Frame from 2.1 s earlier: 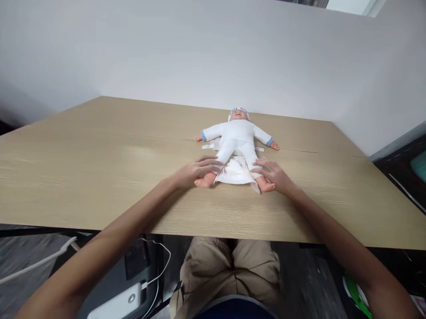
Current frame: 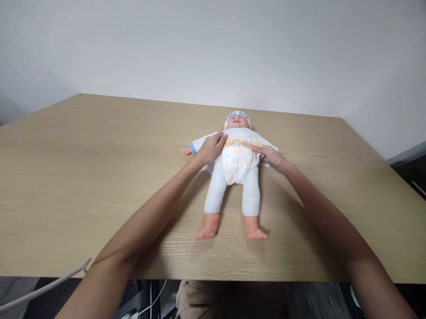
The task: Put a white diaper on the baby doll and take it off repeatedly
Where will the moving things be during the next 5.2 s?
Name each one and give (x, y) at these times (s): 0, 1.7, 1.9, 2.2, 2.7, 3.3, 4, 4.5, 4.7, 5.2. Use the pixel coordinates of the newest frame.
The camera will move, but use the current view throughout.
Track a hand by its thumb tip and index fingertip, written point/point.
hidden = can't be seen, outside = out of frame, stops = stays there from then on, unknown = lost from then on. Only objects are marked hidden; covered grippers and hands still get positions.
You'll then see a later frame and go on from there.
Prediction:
left hand: (227, 135)/(221, 144) (257, 166)/(256, 155) (255, 166)/(256, 150) (255, 165)/(257, 141) (254, 164)/(257, 144) (213, 157)/(214, 149) (204, 166)/(198, 170) (210, 144)/(203, 157) (223, 142)/(217, 153) (225, 144)/(222, 146)
right hand: (250, 145)/(249, 152) (261, 156)/(269, 164) (252, 153)/(261, 159) (250, 146)/(255, 155) (257, 170)/(249, 153) (254, 160)/(247, 150) (219, 144)/(211, 147) (214, 146)/(215, 153) (226, 136)/(231, 146) (225, 145)/(233, 151)

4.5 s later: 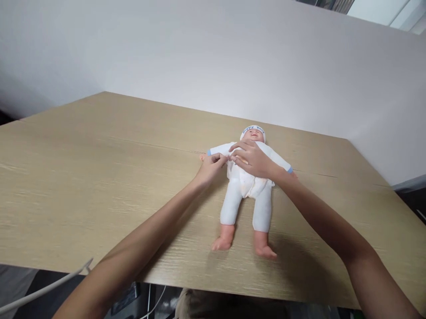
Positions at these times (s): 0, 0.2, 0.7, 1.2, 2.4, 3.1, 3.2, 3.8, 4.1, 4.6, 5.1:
left hand: (230, 155)/(221, 166) (242, 154)/(234, 164) (244, 156)/(239, 157) (237, 159)/(235, 153) (246, 193)/(241, 196) (243, 191)/(232, 181) (245, 192)/(236, 183) (250, 188)/(246, 185) (250, 187)/(245, 191) (249, 198)/(245, 189) (246, 191)/(244, 185)
right hand: (235, 157)/(233, 163) (247, 150)/(249, 159) (244, 157)/(250, 163) (253, 159)/(249, 156) (254, 204)/(253, 195) (261, 195)/(267, 191) (261, 196)/(264, 194) (257, 194)/(260, 200) (255, 194)/(253, 194) (254, 198)/(257, 198) (259, 197)/(262, 197)

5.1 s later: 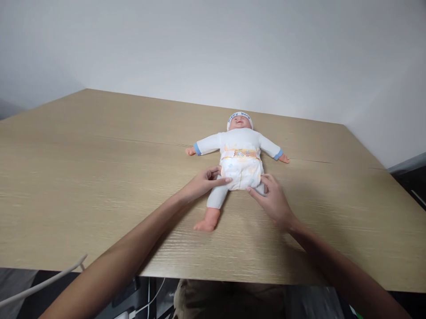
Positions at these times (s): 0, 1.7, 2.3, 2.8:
baby doll in white outfit: (240, 163) (238, 165) (263, 195) outside
white diaper with orange print: (240, 169) (238, 172) (268, 204) outside
left hand: (233, 181)/(233, 176) (209, 143)/(204, 141) unknown
right hand: (248, 187)/(252, 187) (275, 150)/(274, 143) (286, 169)/(277, 167) outside

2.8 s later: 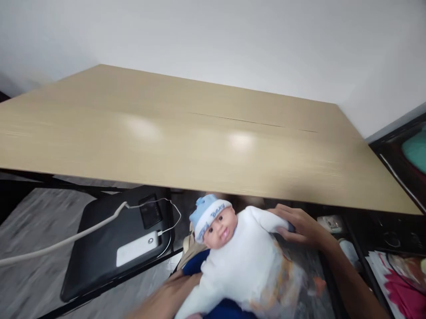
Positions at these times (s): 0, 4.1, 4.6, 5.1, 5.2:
baby doll in white outfit: (266, 275) (240, 263) stops
white diaper with orange print: (283, 285) (253, 217) (253, 218) (253, 220) (258, 221)
left hand: outside/(217, 284) (273, 298)/(279, 268) (273, 302)/(281, 271) (274, 305)/(285, 280) (275, 304)/(284, 281)
right hand: (274, 228)/(262, 217) (250, 211)/(251, 203) unknown

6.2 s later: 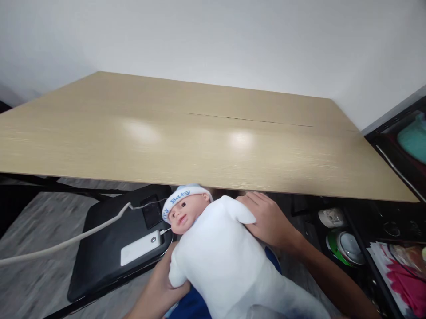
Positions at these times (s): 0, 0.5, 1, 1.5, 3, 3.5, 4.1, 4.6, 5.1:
baby doll in white outfit: (243, 279) (246, 196) (242, 158) (240, 126) (241, 112) stops
white diaper with orange print: (258, 197) (258, 197) (258, 197) (258, 197) (258, 197) (258, 197) (262, 251) (241, 201) (240, 195)
left hand: (193, 270)/(191, 249) (215, 176)/(215, 156) (218, 143)/(210, 139) (221, 117)/(213, 113) (212, 116)/(207, 106) (243, 204)/(241, 209) (254, 261)/(251, 242) (237, 206)/(236, 200) (231, 208)/(231, 212)
right hand: (244, 216)/(236, 208) (274, 167)/(275, 165) (267, 145)/(269, 143) (261, 122)/(262, 119) (260, 123)/(264, 112) unknown

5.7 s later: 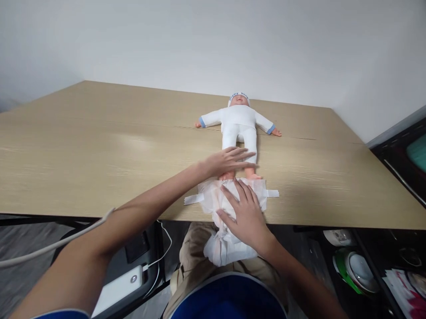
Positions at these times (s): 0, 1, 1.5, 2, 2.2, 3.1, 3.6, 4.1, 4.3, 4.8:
baby doll in white outfit: (238, 128) (235, 115) (232, 111) (237, 124) (237, 126) (231, 121) stops
white diaper with orange print: (232, 217) (233, 175) (234, 166) (236, 151) (236, 151) (233, 151) (235, 126) (234, 130) (233, 138) (236, 146)
left hand: (230, 166)/(252, 166) (256, 119)/(259, 109) (247, 122)/(254, 110) (242, 151)/(246, 141) (220, 161)/(225, 155) (222, 170)/(224, 162) (225, 113)/(222, 119) (229, 116)/(222, 129) (227, 123)/(215, 136) (250, 132)/(247, 131)
right hand: (219, 211)/(221, 188) (220, 154)/(224, 141) unknown

